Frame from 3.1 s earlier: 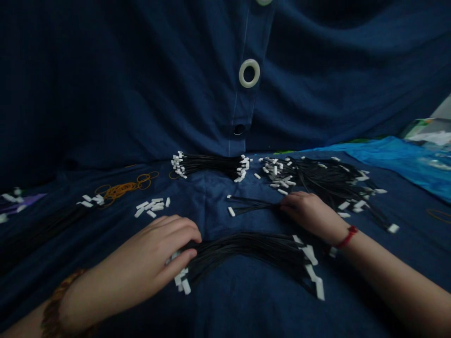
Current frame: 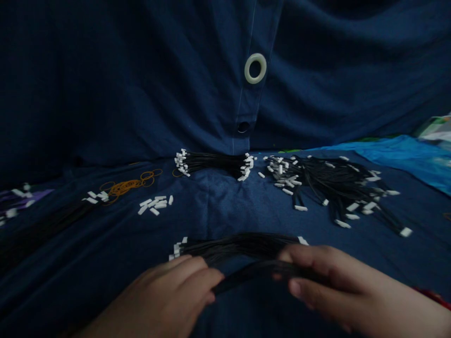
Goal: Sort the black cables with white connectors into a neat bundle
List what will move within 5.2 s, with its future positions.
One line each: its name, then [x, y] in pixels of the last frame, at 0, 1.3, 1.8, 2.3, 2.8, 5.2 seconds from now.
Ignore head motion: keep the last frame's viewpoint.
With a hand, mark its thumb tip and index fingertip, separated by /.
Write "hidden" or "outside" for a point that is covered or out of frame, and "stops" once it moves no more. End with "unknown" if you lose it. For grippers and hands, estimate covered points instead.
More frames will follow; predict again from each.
bundle of black cables with white connectors: [243, 246] [242, 254] [269, 244] [317, 237] [302, 243] [215, 153]
left hand: [204, 299]/[224, 286] [198, 266]/[207, 263] [229, 228]/[227, 226] outside [301, 307]/[304, 249] [209, 157]/[206, 153]
right hand: [286, 281]/[280, 285] [292, 271]/[276, 262] [299, 328]/[256, 268] [294, 210]/[303, 218] [295, 260]/[294, 262] [220, 160]/[224, 158]

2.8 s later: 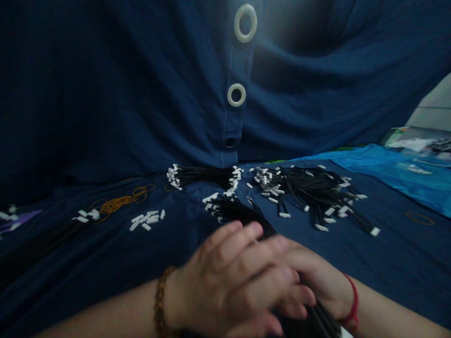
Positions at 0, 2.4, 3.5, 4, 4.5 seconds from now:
bundle of black cables with white connectors: [271, 244] [206, 167] [232, 204] [230, 210] [230, 209]
thick bundle of black cables with white connectors: [204, 175] [206, 170] [231, 205] [230, 212] [229, 210]
left hand: [271, 300]/[272, 249] [201, 171]/[198, 167] [225, 206]/[225, 200] [223, 206]/[222, 204] [225, 204]/[224, 200]
right hand: [265, 260]/[266, 262] [211, 173]/[215, 172] unknown

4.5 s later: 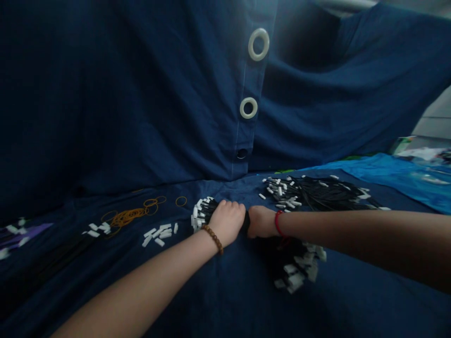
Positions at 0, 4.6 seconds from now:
bundle of black cables with white connectors: [247, 222] outside
thick bundle of black cables with white connectors: [247, 223] outside
loose bunch of black cables: [323, 195] [279, 229]
left hand: [242, 217]/[240, 212] [261, 336]/[284, 311]
right hand: [247, 230]/[252, 228] [280, 239]/[269, 226]

